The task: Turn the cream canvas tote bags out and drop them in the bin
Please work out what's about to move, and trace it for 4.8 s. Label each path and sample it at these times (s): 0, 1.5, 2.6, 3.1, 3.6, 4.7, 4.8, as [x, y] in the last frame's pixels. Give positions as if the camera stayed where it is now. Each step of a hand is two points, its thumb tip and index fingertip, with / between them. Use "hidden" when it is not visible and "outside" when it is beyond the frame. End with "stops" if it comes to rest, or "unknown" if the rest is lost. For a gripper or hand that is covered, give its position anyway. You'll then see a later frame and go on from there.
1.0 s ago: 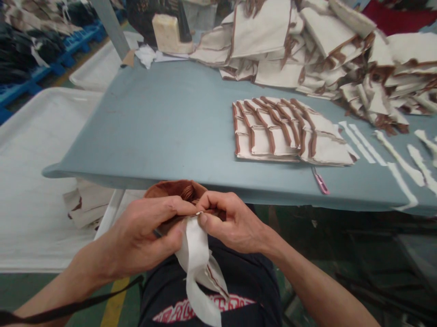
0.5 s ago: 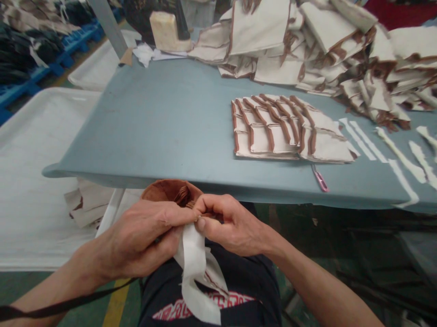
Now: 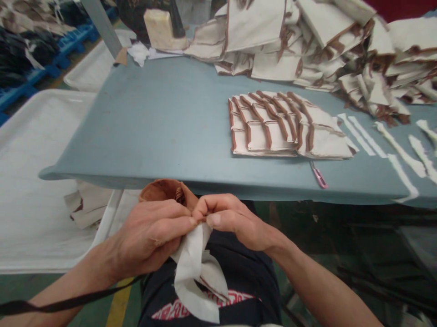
cream canvas tote bag with brown trim: [193, 253] [198, 253] [206, 249] [204, 247] [189, 271] [178, 268] [179, 268]
left hand: [183, 228]/[199, 229] [187, 225]/[204, 220] [199, 211]/[205, 214] [213, 213]/[193, 215] [216, 207]/[192, 212] [178, 232]/[164, 243] [184, 237]/[170, 244]
right hand: [203, 226]/[199, 227] [200, 223]/[217, 230] [219, 228]/[219, 232] [227, 229]/[222, 231] [195, 242]/[205, 264] [187, 238]/[211, 247] [188, 239]/[207, 249]

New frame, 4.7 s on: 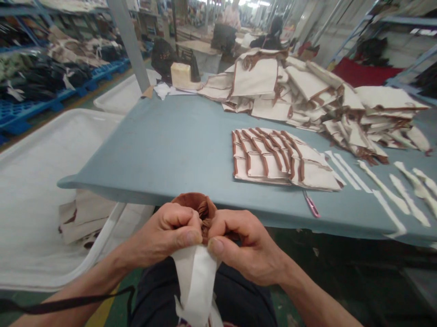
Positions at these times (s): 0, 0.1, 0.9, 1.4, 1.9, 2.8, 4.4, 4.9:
cream canvas tote bag with brown trim: [196, 268] [196, 269] [202, 264] [201, 255] [175, 226] [108, 279] hidden [73, 203]
left hand: [203, 235]/[181, 250] [206, 239]/[185, 251] [199, 231]/[181, 242] [215, 226]/[184, 233] [185, 263]/[157, 267] [127, 316]/[102, 309] unknown
right hand: [204, 244]/[220, 256] [204, 246]/[217, 258] [209, 239]/[213, 247] [210, 224]/[214, 238] [183, 240]/[205, 248] [117, 270]/[163, 244] [197, 228]/[199, 243] [207, 217]/[209, 225]

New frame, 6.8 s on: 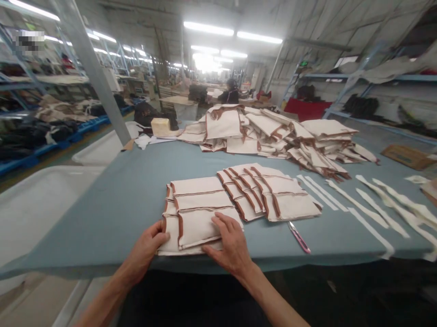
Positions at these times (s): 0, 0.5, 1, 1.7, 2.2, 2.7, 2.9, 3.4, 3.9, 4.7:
cream canvas tote bag with brown trim: [180, 223] [183, 225] [145, 249] [162, 246] [172, 231] [222, 271] [226, 278] [195, 288] [190, 306] [195, 323]
cream canvas tote bag with brown trim: [203, 210] [219, 185] [237, 165] [204, 191] stops
left hand: [174, 235]/[173, 234] [154, 246]/[153, 247] [94, 253]/[98, 252] [137, 239]/[148, 235] [156, 240]/[153, 227] [191, 243]/[173, 264] [197, 270]/[176, 286] [173, 275]/[181, 285] [169, 277]/[174, 297] [178, 273]/[175, 290]
right hand: [206, 243]/[211, 220] [230, 182]/[223, 183] [256, 135]/[257, 151] [173, 266]/[178, 227] [205, 235]/[193, 237] [250, 266]/[241, 233] [238, 249]/[231, 256] [186, 285]/[194, 277] [168, 267]/[186, 276] [169, 273]/[186, 284]

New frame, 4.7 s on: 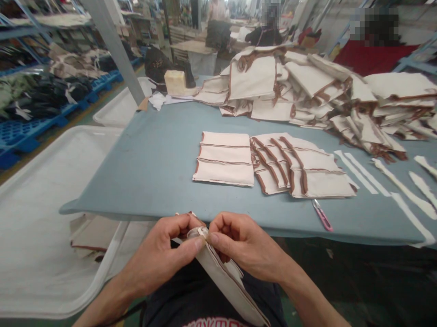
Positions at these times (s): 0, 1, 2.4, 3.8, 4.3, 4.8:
cream canvas tote bag with brown trim: [218, 272] [217, 266] [211, 268] [209, 282] [205, 288] [202, 291]
left hand: [204, 235]/[201, 247] [204, 238]/[207, 252] [199, 233]/[195, 250] [200, 238]/[203, 251] [196, 239]/[197, 255] [196, 238]/[188, 261]
right hand: [198, 237]/[212, 245] [210, 240]/[212, 248] [213, 228]/[213, 237] [212, 236]/[210, 245] [203, 236]/[209, 239] [202, 245]/[203, 245]

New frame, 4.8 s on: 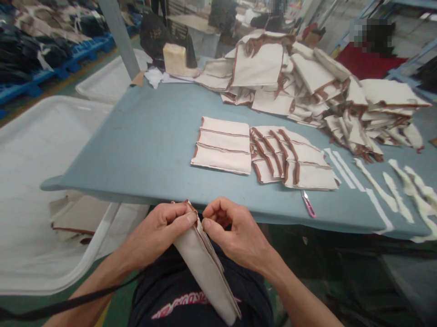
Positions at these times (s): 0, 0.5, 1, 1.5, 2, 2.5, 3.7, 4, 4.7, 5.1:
cream canvas tote bag with brown trim: [203, 261] [207, 242] [219, 247] [231, 229] [231, 216] [217, 210] [203, 213] [209, 213] [231, 221] [220, 217]
pink thread snips: [309, 205] [309, 205] [309, 205] [307, 199] [322, 225] [237, 253] [221, 232] [241, 241] [291, 195] [298, 198]
left hand: [198, 214]/[189, 235] [201, 217]/[192, 239] [208, 215]/[203, 236] [218, 204]/[215, 217] [213, 195]/[212, 214] [203, 208]/[208, 220] [193, 215]/[199, 222] [194, 207]/[200, 215] [218, 199]/[217, 213] [218, 204]/[221, 219]
right hand: [203, 221]/[204, 221] [207, 227]/[208, 225] [216, 230]/[217, 230] [302, 196]/[307, 197] [308, 201]/[304, 218] [218, 224]/[206, 254] [218, 222]/[212, 236] [242, 237]/[236, 249] [283, 194]/[284, 190] [229, 212]/[232, 210]

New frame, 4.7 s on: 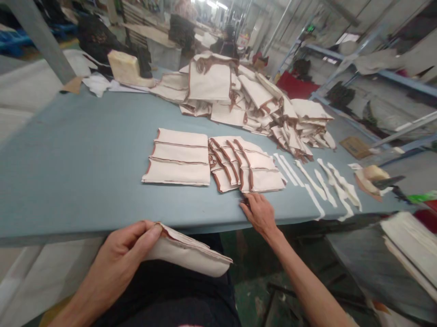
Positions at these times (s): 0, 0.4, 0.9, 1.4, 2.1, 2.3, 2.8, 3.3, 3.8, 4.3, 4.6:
cream canvas tote bag with brown trim: [179, 249] [163, 249] [108, 278] [86, 323] [120, 298] [122, 302] [121, 310] [122, 315] [110, 310] [108, 313] [124, 312]
left hand: [161, 226]/[165, 242] [158, 234]/[164, 251] [105, 267]/[121, 280] [79, 275]/[85, 298] [112, 261]/[105, 291] [117, 262]/[109, 293] [113, 268]/[98, 297] [105, 269]/[88, 284] [120, 248]/[100, 276] [111, 240]/[96, 266] [128, 241]/[112, 269]
right hand: [242, 203]/[244, 199] [174, 240]/[179, 236] [119, 276]/[124, 275] [94, 274]/[62, 260] [120, 249]/[137, 260] [134, 246]/[140, 263] [140, 255]/[135, 267] [125, 245]/[121, 254] [109, 268]/[129, 258] [107, 267]/[128, 262] [124, 261]/[137, 253]

